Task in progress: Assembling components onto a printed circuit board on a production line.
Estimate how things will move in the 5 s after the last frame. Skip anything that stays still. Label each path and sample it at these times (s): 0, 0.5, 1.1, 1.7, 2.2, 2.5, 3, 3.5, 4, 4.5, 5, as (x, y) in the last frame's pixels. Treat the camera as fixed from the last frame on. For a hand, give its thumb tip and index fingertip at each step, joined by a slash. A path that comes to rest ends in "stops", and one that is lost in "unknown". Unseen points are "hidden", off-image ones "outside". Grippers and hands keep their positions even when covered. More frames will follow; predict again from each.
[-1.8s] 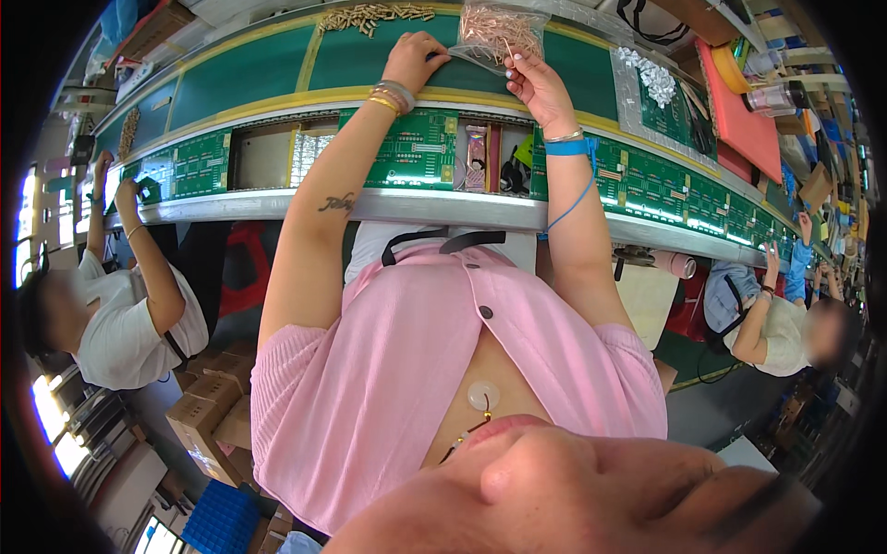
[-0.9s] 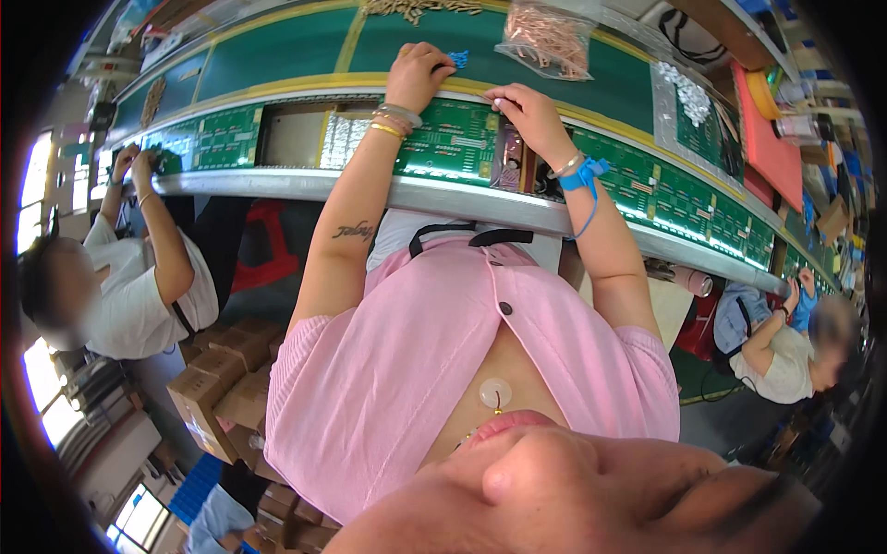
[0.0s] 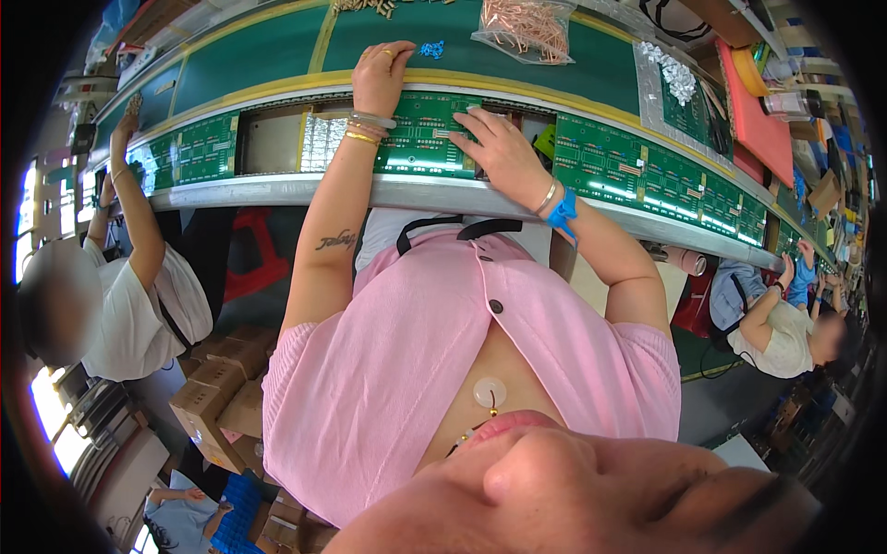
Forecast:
thin copper strip: hidden hidden hidden hidden hidden (533, 56) (517, 57) (463, 114) (450, 133) stops
small blue capacitor: (413, 48) (405, 45) hidden hidden (434, 131) (435, 114) (435, 114) hidden hidden hidden hidden
small blue capacitor: hidden hidden hidden hidden hidden hidden hidden hidden (416, 42) (416, 40) (408, 110)
left hand: (411, 51)/(413, 46) (406, 49)/(406, 45) (444, 164)/(446, 161) (453, 173)/(459, 165) (431, 140)/(432, 134) (433, 117)/(431, 112) (437, 114)/(436, 109) (420, 52)/(415, 47) (418, 47)/(414, 41) (409, 45)/(410, 39) (406, 109)/(405, 105)
right hand: (479, 154)/(458, 137) (489, 155)/(462, 131) (542, 87)/(535, 78) (520, 41)/(528, 46) (542, 50)/(549, 53) (545, 63)/(550, 63) (529, 66)/(530, 58) (481, 122)/(481, 115) (472, 142)/(465, 137) (494, 152)/(467, 132) (530, 49)/(534, 48)

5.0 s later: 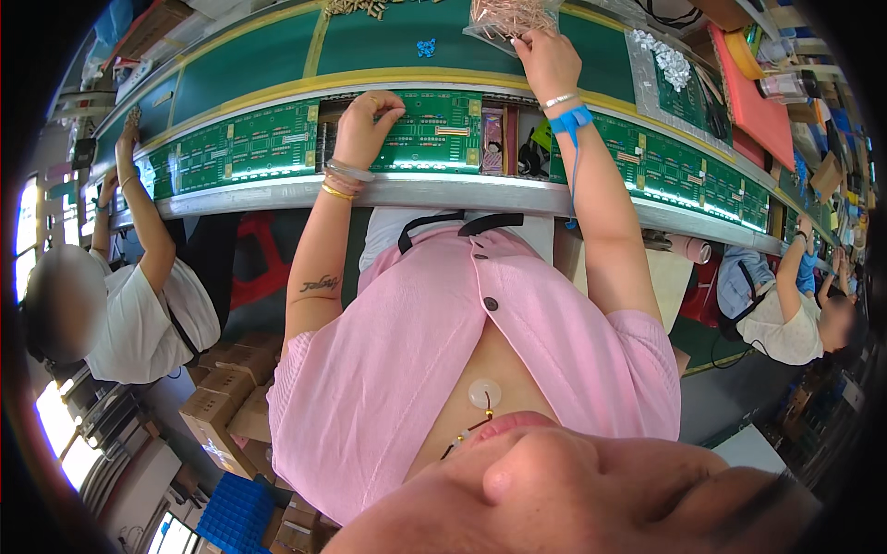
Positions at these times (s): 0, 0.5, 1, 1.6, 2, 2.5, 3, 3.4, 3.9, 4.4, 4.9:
thin copper strip: hidden (501, 48) (459, 104) (451, 128) stops
small white connector: hidden hidden hidden hidden hidden hidden hidden hidden hidden (641, 78) (582, 60)
small blue capacitor: hidden hidden hidden (411, 46) (409, 43) (371, 114) (370, 114) hidden hidden hidden hidden
tan resistor: hidden hidden hidden hidden hidden hidden hidden hidden hidden (370, 49) (411, 72)
left hand: (401, 110)/(400, 106) (400, 115)/(400, 111) (411, 95)/(406, 91) (411, 49)/(407, 48) (404, 48)/(407, 41) (370, 113)/(367, 110) (369, 116)/(369, 113) (376, 61)/(368, 56) (366, 24)/(364, 21) (360, 54)/(371, 44) (395, 68)/(411, 60)
right hand: (520, 44)/(524, 43) (516, 54)/(520, 54) (478, 111)/(480, 104) (469, 131)/(471, 127) (485, 141)/(470, 128) (497, 108)/(474, 91) (495, 108)/(476, 95) (499, 106)/(480, 94) (641, 71)/(634, 62) (640, 79)/(642, 79) (582, 61)/(586, 61)

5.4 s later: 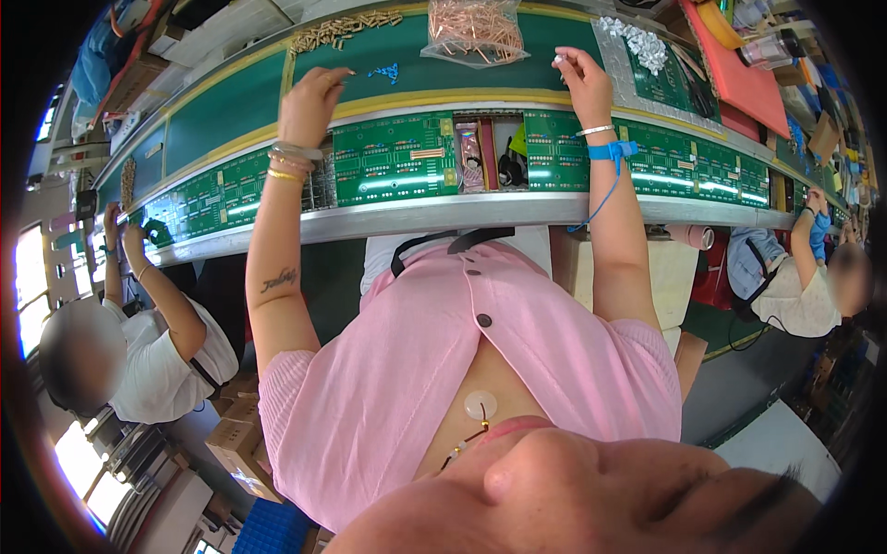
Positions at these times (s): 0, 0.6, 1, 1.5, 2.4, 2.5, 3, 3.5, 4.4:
green circuit board: (395, 158) (395, 158) (395, 158) (395, 158) (393, 157) (393, 158) (436, 149) (617, 152) (617, 152)
green circuit board: (247, 187) (247, 187) (247, 187) (247, 187) (247, 187) (247, 187) (247, 187) (247, 187) (404, 154)
green circuit board: (198, 205) (198, 205) (198, 205) (198, 205) (198, 205) (198, 205) (198, 205) (198, 205) (287, 174)
small white connector: (559, 60) (560, 55) (561, 54) (537, 63) (445, 137) (445, 138) (485, 137) (534, 136) hidden
tan resistor: (341, 83) (438, 140) (445, 138) hidden hidden hidden hidden hidden hidden
left hand: (344, 91)/(354, 75) (441, 145)/(436, 136) (443, 143)/(438, 137) (425, 130)/(421, 127) (337, 147)/(326, 160) (338, 147)/(326, 159) (380, 145)/(365, 154) (364, 144)/(358, 133) (280, 161)/(252, 157)
right hand: (558, 61)/(557, 52) (564, 60)/(561, 46) (565, 59)/(561, 45) (538, 70)/(538, 61) (446, 143)/(446, 135) (447, 143)/(447, 136) (395, 227)/(380, 219) (393, 227)/(385, 197) (505, 76)/(508, 74)

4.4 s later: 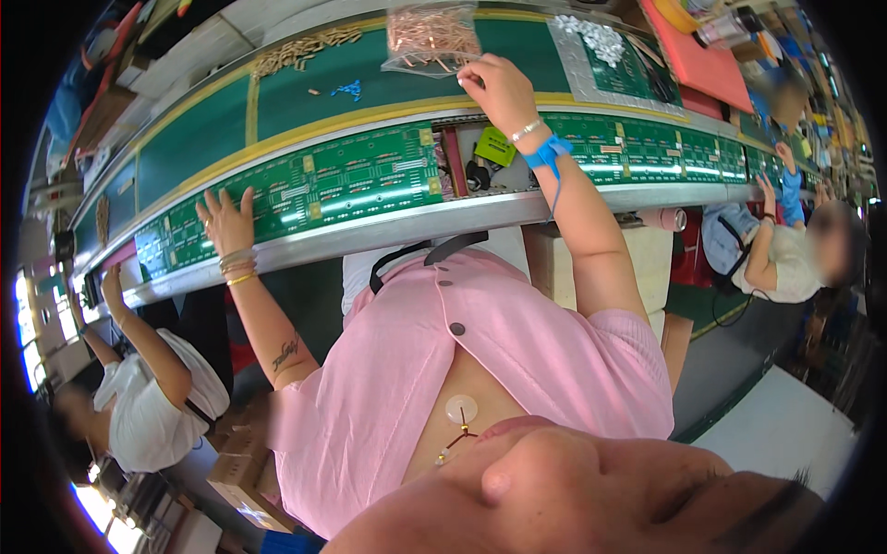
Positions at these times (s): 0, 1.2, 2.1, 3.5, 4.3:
thin copper strip: (455, 72) (403, 165) stops
small blue capacitor: hidden (335, 114) (344, 118) (385, 158) (389, 151)
left hand: (251, 190)/(223, 188) (336, 117)/(335, 114) (343, 123)/(341, 116) (383, 164)/(380, 157) (389, 151)/(388, 149)
right hand: (464, 84)/(467, 82) (422, 172)/(414, 165) (452, 177)/(423, 164) (442, 57)/(449, 58) (429, 71)/(425, 64)

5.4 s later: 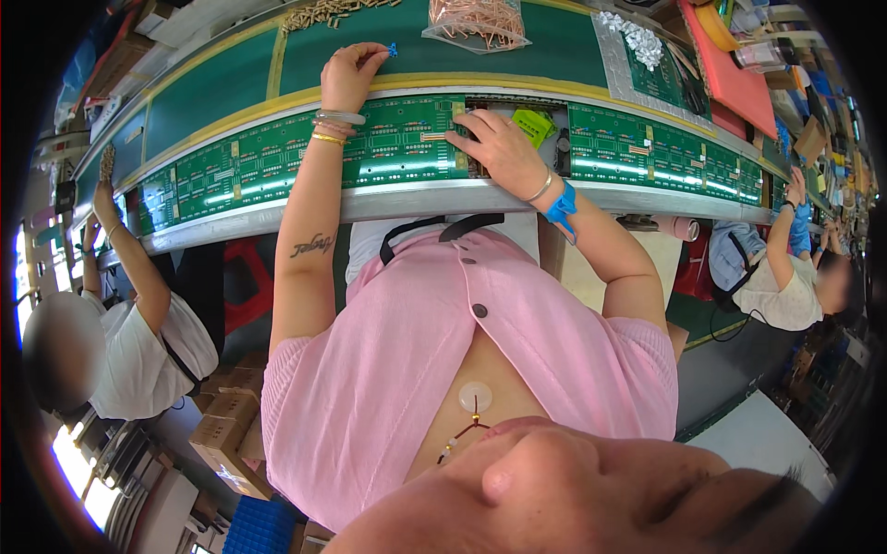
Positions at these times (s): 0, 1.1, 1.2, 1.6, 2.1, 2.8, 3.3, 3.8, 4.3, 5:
thin copper strip: hidden (467, 38) (459, 44) (453, 95) (438, 134) stops
small blue capacitor: (388, 51) (385, 123) (386, 123) (389, 125) hidden hidden hidden hidden hidden hidden
small blue capacitor: hidden hidden hidden hidden (379, 50) (355, 100) (352, 126) (356, 126) hidden hidden
tan resistor: (345, 49) (345, 49) (345, 49) (345, 49) (345, 49) (345, 49) (345, 49) (345, 49) (344, 46) (428, 128)
left hand: (386, 56)/(385, 52) (384, 122)/(382, 120) unknown
right hand: (474, 150)/(456, 138) (481, 46)/(485, 43) (477, 49)/(477, 44) (471, 99)/(465, 91) (457, 136)/(453, 131) (477, 138)/(455, 124) (474, 123)/(453, 108) (470, 125)/(452, 113) (555, 77)/(546, 69) (603, 20)/(610, 21)

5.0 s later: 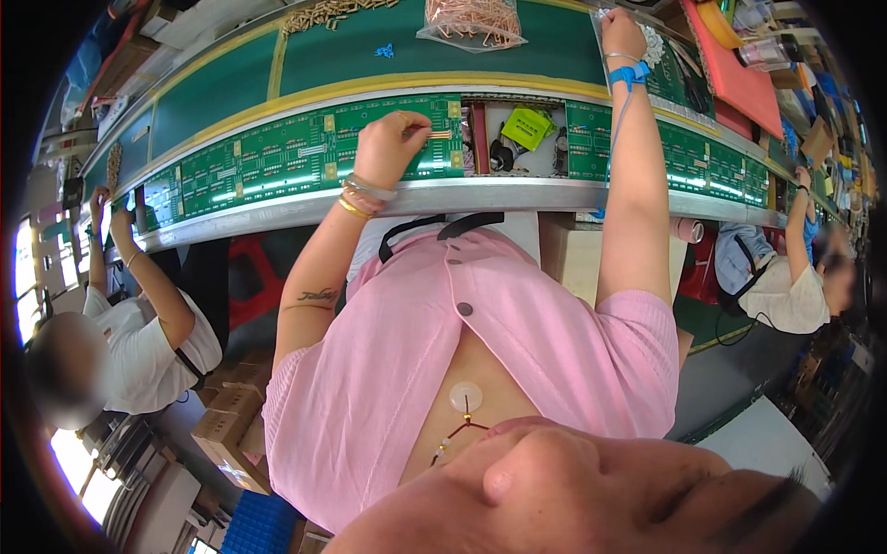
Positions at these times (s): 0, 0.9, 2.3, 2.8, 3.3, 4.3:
green circuit board: (396, 140) (396, 140) (450, 135) (497, 133) stops
green circuit board: (281, 161) (281, 161) (331, 145) (382, 138) stops
green circuit board: (206, 180) (206, 180) (239, 167) (275, 157) (268, 160) (268, 160)
thin copper strip: hidden hidden hidden (478, 45) (416, 136) (422, 137)
small white connector: (603, 14) (524, 55) (509, 122) hidden hidden hidden
tan resistor: (423, 127) (454, 121) hidden hidden hidden hidden
left hand: (427, 130)/(426, 122) (452, 126)/(448, 119) (302, 162)/(264, 158) (350, 165)/(311, 146) (380, 56)/(374, 52) (374, 75)/(377, 70)
right hand: (604, 17)/(611, 19) (525, 58)/(526, 48) (484, 40)/(497, 43) (489, 43)/(497, 43) (440, 145)/(431, 138) (478, 75)/(477, 71)

